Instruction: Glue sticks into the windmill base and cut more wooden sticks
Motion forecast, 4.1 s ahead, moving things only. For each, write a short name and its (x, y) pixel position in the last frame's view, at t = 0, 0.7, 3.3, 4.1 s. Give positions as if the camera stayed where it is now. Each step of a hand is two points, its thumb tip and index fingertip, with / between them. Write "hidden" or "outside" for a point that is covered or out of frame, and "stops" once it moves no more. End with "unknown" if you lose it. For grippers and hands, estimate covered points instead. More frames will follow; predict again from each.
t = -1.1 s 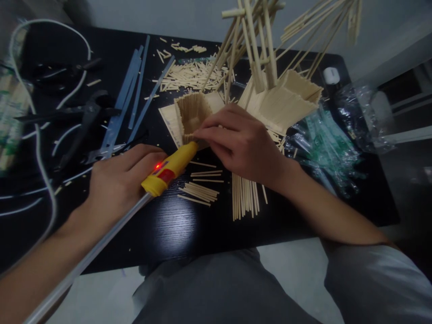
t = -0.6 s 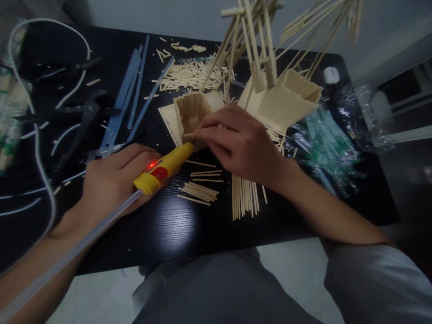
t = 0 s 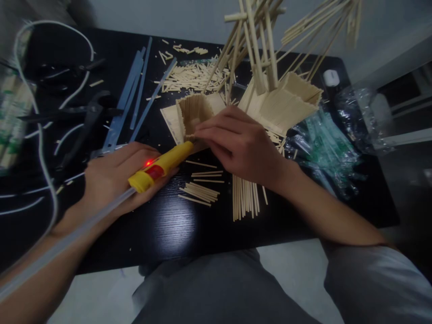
left hand: (167, 172)/(167, 163) (172, 169)/(162, 167) stops
right hand: (210, 139)/(192, 140) (210, 139)/(192, 141) (199, 135)/(190, 134) (195, 134)/(192, 136)

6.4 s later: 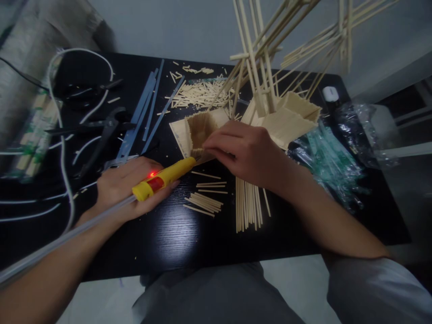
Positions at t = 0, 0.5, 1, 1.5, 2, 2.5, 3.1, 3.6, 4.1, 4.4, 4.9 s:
yellow hot glue gun: hidden hidden (143, 174) (139, 152) (146, 151) (153, 149) (155, 151) (155, 150) (153, 151) (154, 151) (156, 153)
wooden stick windmill model with box base: (200, 132) (200, 132) (200, 132) (200, 132) (200, 132) (205, 136) (199, 132) (199, 129) (200, 127) (198, 122) (194, 125)
right hand: (213, 147)/(204, 153) (212, 149)/(205, 155) (223, 138)/(205, 144) (223, 141)/(209, 145) (245, 143)/(243, 144) (230, 117)/(254, 88) (221, 94)/(240, 63) (215, 87)/(232, 55) (212, 86)/(225, 65) (210, 74)/(230, 32) (201, 75)/(219, 60)

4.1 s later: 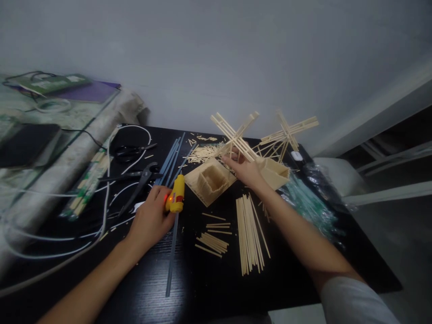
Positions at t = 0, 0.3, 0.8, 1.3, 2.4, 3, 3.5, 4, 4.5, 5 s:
wooden stick windmill model with box base: (212, 179) (212, 177) (209, 179) (212, 182) (211, 184) (211, 184) (209, 183) (210, 189) (209, 182) (209, 176)
right hand: (222, 157)/(229, 145) (222, 154)/(232, 134) (217, 154)/(226, 145) (217, 154)/(219, 142) (240, 167)/(242, 162) (237, 173)/(238, 180) (219, 195)/(222, 181) (223, 201)/(224, 187) (221, 192)/(224, 174) (219, 186)/(225, 165)

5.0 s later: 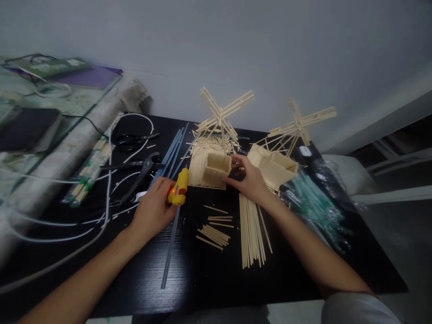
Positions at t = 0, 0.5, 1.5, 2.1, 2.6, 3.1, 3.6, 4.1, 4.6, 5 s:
yellow hot glue gun: (180, 189) (184, 191) (191, 190) (190, 188) (193, 189) (197, 184) (198, 186) (198, 186) (198, 186) (189, 165)
black cutting pliers: (145, 168) (145, 168) (145, 168) (145, 168) (145, 168) (145, 168) (145, 168) (142, 164) (180, 188) (165, 180)
left hand: (175, 198)/(177, 189) (181, 200)/(178, 191) (185, 197)/(179, 189) (179, 195)/(178, 184) (181, 196)/(182, 183) (184, 194)/(183, 179) (148, 175)/(134, 157) (137, 175)/(126, 159) (180, 200)/(168, 192) (170, 187)/(159, 181)
right hand: (223, 179)/(230, 157) (244, 189)/(247, 183) (252, 198)/(259, 204) (247, 196)/(256, 204) (252, 197)/(257, 201) (255, 198)/(254, 198) (252, 198)/(251, 194) stops

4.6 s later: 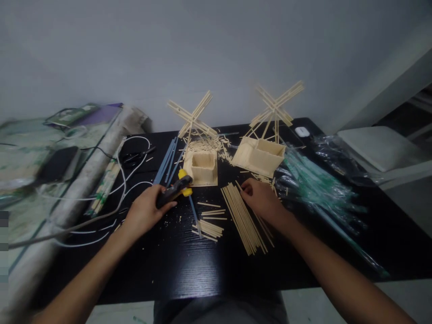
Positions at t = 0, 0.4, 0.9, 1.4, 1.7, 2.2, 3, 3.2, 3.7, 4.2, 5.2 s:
yellow hot glue gun: (184, 182) (172, 169) (152, 155) (154, 161) stops
black cutting pliers: (173, 191) (157, 185) (140, 154) (143, 160) (152, 167) (161, 172) (165, 175) (181, 187) (169, 182) (178, 189) (184, 191)
thin wooden stick: hidden hidden (257, 207) (257, 207) (257, 207) (257, 207) (239, 174) (229, 172) (193, 174) (195, 185) (199, 185)
left hand: (174, 201)/(165, 196) (164, 191)/(154, 187) (145, 167)/(138, 162) (144, 170)/(139, 165) (154, 174)/(144, 171) (163, 180)/(159, 175) (178, 183)/(173, 186) (190, 192)/(183, 197) (181, 194)/(182, 183) (188, 199)/(187, 187) (189, 201)/(189, 191)
right hand: (244, 191)/(241, 189) (245, 190)/(242, 188) (246, 187)/(243, 187) (245, 187)/(243, 188) (244, 187)/(243, 187) (244, 187)/(243, 187) (240, 181)/(236, 178) (234, 186)/(225, 175) (204, 183)/(194, 173) (201, 186)/(195, 183) (196, 188)/(197, 190)

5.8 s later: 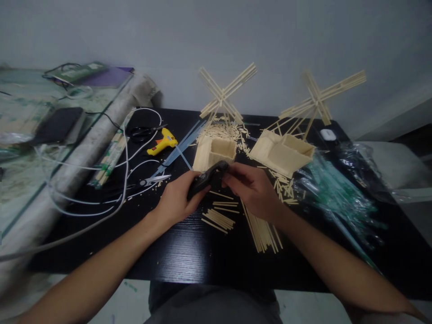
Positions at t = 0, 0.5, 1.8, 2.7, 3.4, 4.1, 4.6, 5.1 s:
left hand: (205, 187)/(204, 179) (205, 187)/(204, 180) (200, 187)/(200, 186) (200, 191)/(205, 185) (200, 189)/(202, 188) (197, 184)/(197, 182) (197, 185)/(200, 180) (196, 185)/(200, 179)
right hand: (220, 175)/(221, 183) (221, 175)/(222, 184) (218, 173)/(223, 188) (223, 185)/(220, 197) (222, 180)/(219, 190) (216, 181)/(221, 182) (218, 181)/(219, 183) (219, 178)/(218, 182)

